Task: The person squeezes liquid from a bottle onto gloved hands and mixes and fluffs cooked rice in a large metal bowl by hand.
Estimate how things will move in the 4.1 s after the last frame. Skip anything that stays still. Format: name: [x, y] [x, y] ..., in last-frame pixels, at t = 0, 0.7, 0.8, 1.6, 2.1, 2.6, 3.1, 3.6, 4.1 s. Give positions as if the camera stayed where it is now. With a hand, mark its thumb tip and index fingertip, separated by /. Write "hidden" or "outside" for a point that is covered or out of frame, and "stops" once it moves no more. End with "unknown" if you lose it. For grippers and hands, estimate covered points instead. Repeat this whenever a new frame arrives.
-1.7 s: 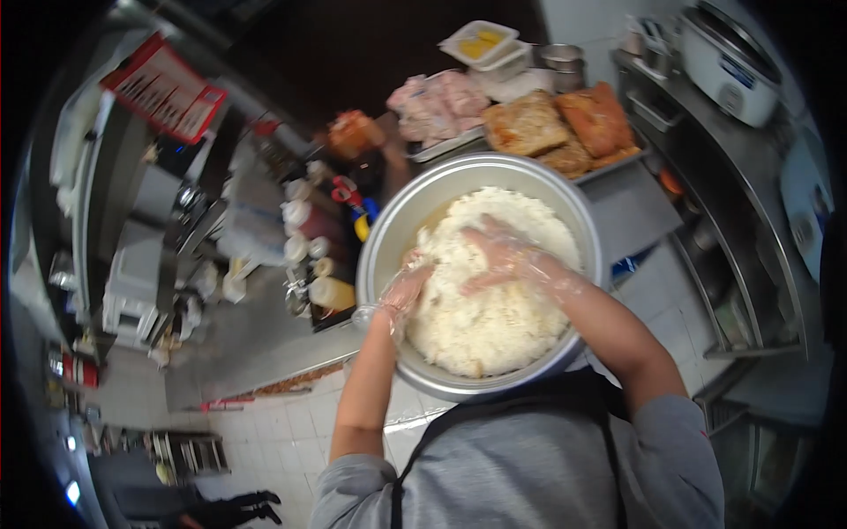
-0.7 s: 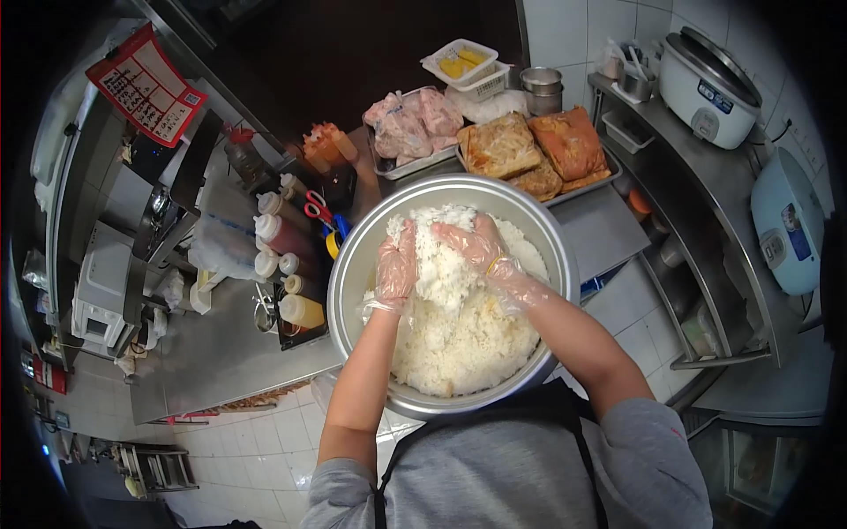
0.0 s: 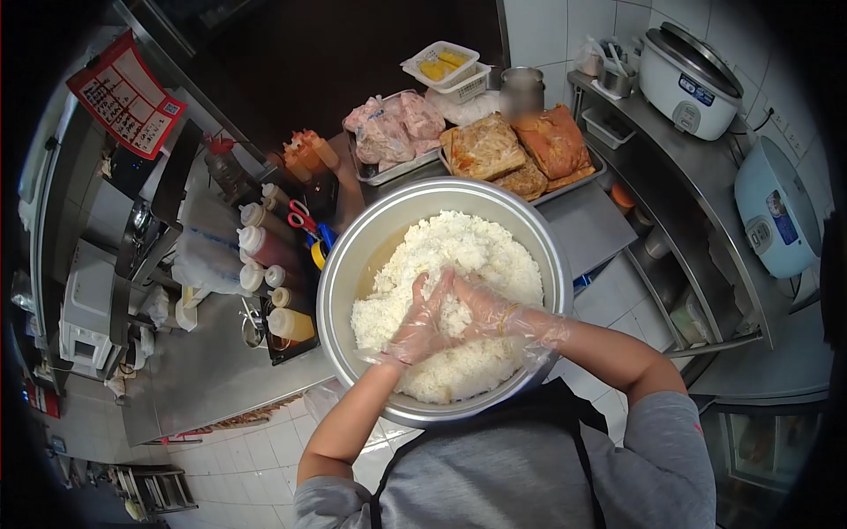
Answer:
left hand: [461, 340]/[450, 269] [398, 257]/[392, 244] [413, 257]/[408, 243] [433, 305]/[415, 260] [402, 261]/[387, 234] [373, 271]/[366, 249] [328, 264]/[330, 260] [330, 257]/[335, 253] [336, 260]/[339, 254]
right hand: [465, 330]/[444, 268] [420, 253]/[428, 230] [424, 246]/[429, 222] [445, 294]/[428, 250] [422, 253]/[425, 225] [452, 356]/[418, 354] [376, 301]/[369, 297] [373, 296]/[373, 295] [370, 304]/[371, 304]

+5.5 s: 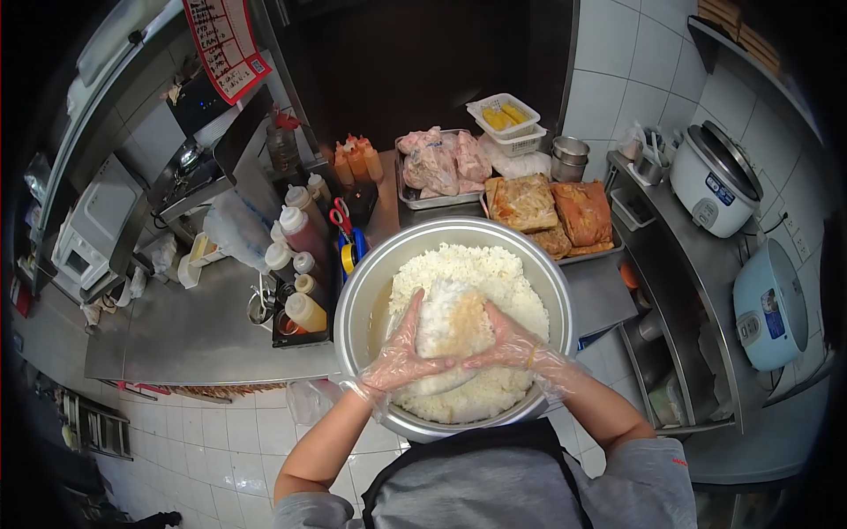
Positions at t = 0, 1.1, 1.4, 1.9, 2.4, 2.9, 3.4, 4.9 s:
cooked white rice: [466, 332] [532, 347] [546, 350] [533, 357] [476, 320] [451, 320] [451, 333] [451, 330]

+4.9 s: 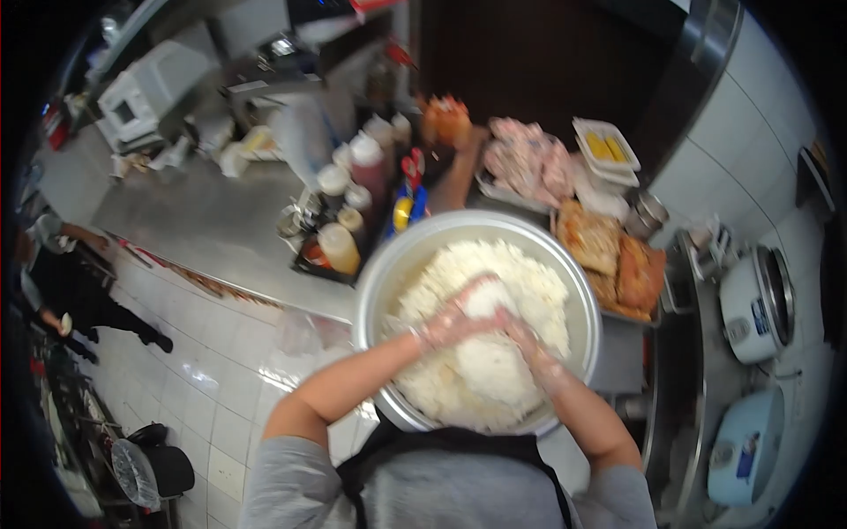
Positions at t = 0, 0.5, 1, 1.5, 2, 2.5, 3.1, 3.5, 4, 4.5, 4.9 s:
cooked white rice: [480, 332] [477, 336] [474, 340] [470, 340] [472, 338] [465, 351] [471, 353] [471, 344] [471, 330] [459, 320] [460, 319]
left hand: [497, 320]/[496, 278] [496, 313]/[490, 263] [492, 299]/[494, 286] [454, 272]/[450, 270] [351, 365]/[324, 333] [432, 405]/[402, 354] [496, 350]/[479, 310] [490, 305]/[483, 294] [454, 382]/[467, 304] [476, 347]/[491, 284] [479, 320]/[486, 317]
right hand: [497, 309]/[477, 316] [513, 295]/[504, 274] [495, 304]/[498, 287] [470, 391]/[485, 324] [516, 362]/[519, 334] [507, 368]/[488, 337] [488, 341]/[486, 319] [492, 328]/[498, 310] [467, 398]/[482, 327] [488, 318]/[492, 313] [487, 333]/[479, 331]

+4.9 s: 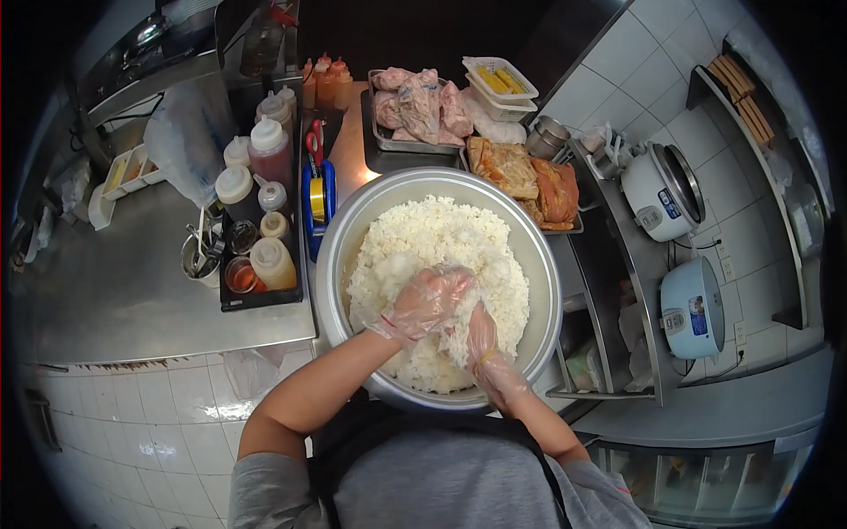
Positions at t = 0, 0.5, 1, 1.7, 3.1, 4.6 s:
left hand: [469, 287]/[469, 280] [377, 281]/[394, 251] [423, 322]/[414, 282] [409, 297]/[392, 274] [401, 278]/[398, 235] [382, 261]/[386, 247]
right hand: [467, 294]/[453, 294] [479, 290]/[499, 251] [419, 333]/[444, 272] [481, 287]/[491, 249] [411, 286]/[428, 250] [505, 230]/[492, 246]

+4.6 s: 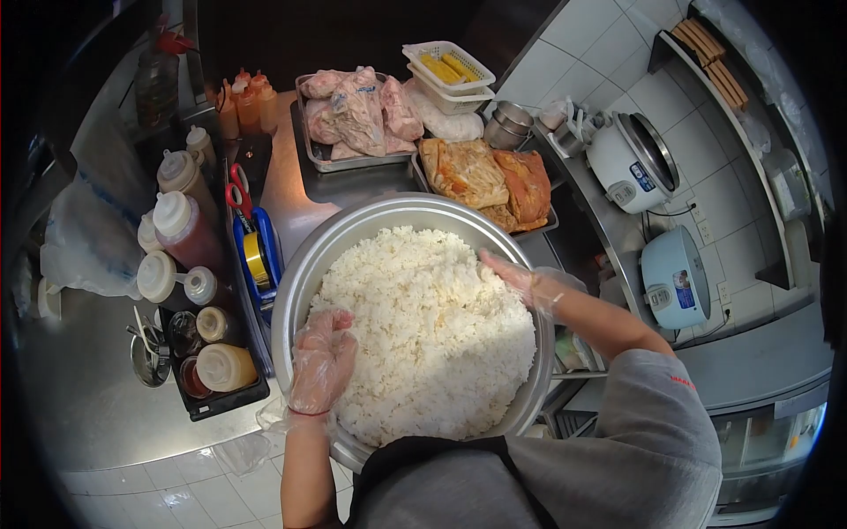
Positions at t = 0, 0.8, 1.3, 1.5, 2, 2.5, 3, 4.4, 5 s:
cooked white rice: [422, 333] [430, 364] [440, 355] [442, 359] [442, 358] [435, 347] [442, 351] [434, 345] [445, 358]
left hand: [344, 338]/[345, 321] [401, 347]/[404, 326] [521, 367]/[487, 326] [488, 345]/[444, 306] [456, 342]/[426, 302] [397, 302]/[405, 263] [415, 378]/[406, 308] [373, 324]/[367, 297] [477, 384]/[434, 299]
right hand: [479, 256]/[465, 270] [475, 395]/[483, 376] [519, 360]/[505, 339] [488, 360]/[502, 308] [434, 378]/[433, 308] [439, 330]/[450, 285] [465, 400]/[465, 330] [460, 409]/[432, 373] [441, 321]/[416, 315]

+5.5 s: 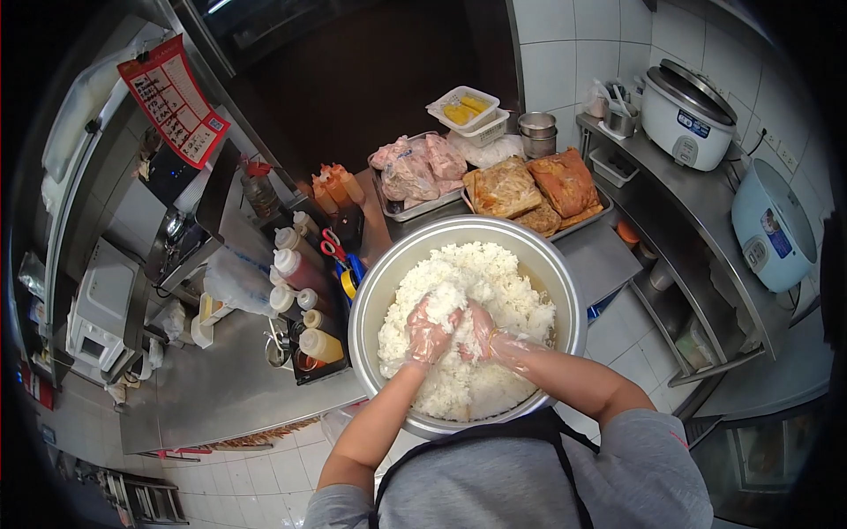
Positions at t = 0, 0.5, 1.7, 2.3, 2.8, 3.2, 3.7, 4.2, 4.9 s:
left hand: [458, 317]/[449, 299] [432, 294]/[418, 284] [461, 311]/[462, 256] [414, 295]/[415, 281] [460, 282]/[442, 250] [458, 285]/[453, 268] [419, 273]/[417, 259] [444, 312]/[421, 282] [441, 314]/[438, 270]
right hand: [460, 297]/[443, 314] [438, 324]/[440, 318] [464, 299]/[470, 255] [451, 291]/[450, 267] [484, 343]/[480, 273] [457, 326]/[459, 285] [431, 284]/[436, 261] [454, 277]/[466, 243] [441, 297]/[448, 268]

